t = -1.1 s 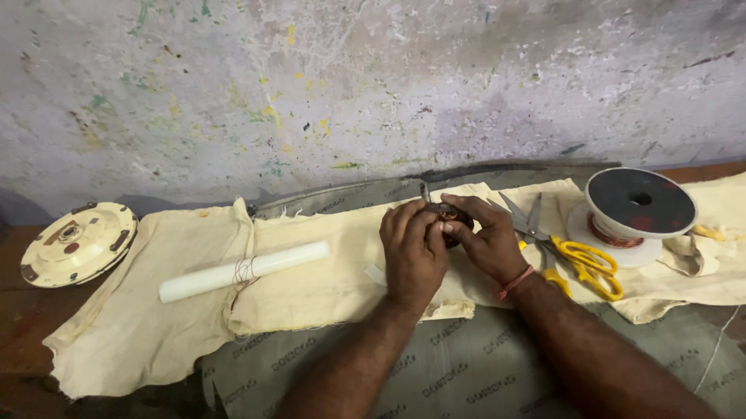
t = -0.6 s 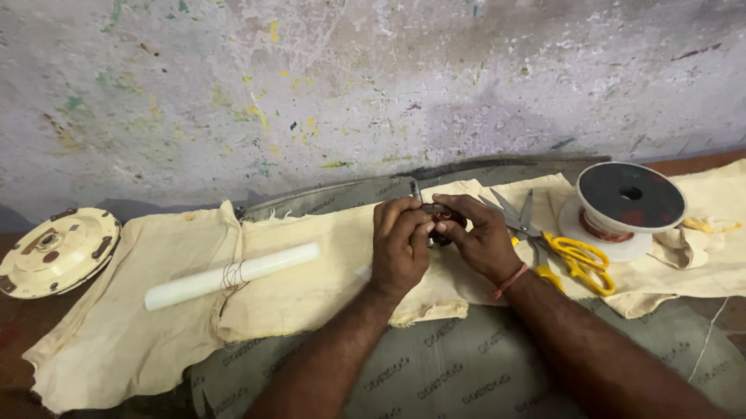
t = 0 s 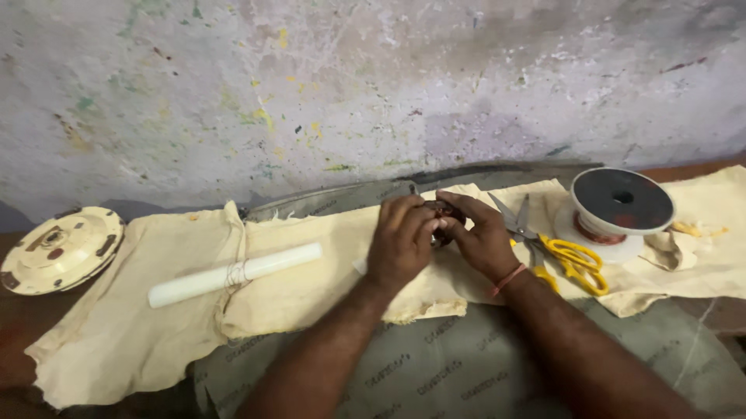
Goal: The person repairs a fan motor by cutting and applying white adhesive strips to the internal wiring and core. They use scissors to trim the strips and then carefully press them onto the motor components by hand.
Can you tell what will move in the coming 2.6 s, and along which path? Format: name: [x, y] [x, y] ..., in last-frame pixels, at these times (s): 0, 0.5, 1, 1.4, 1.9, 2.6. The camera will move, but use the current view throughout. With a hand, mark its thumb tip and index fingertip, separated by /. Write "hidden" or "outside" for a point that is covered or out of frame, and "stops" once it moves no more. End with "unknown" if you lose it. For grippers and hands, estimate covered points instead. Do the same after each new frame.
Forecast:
left hand: [430, 220]/[430, 208] [427, 209]/[425, 190] [429, 213]/[428, 200] [428, 211]/[423, 197] [428, 213]/[432, 185] [423, 211]/[426, 193]
right hand: [440, 219]/[440, 193] [447, 216]/[450, 207] [445, 219]/[445, 213] [449, 216]/[447, 209] [450, 218]/[441, 209] [435, 226]/[430, 208]

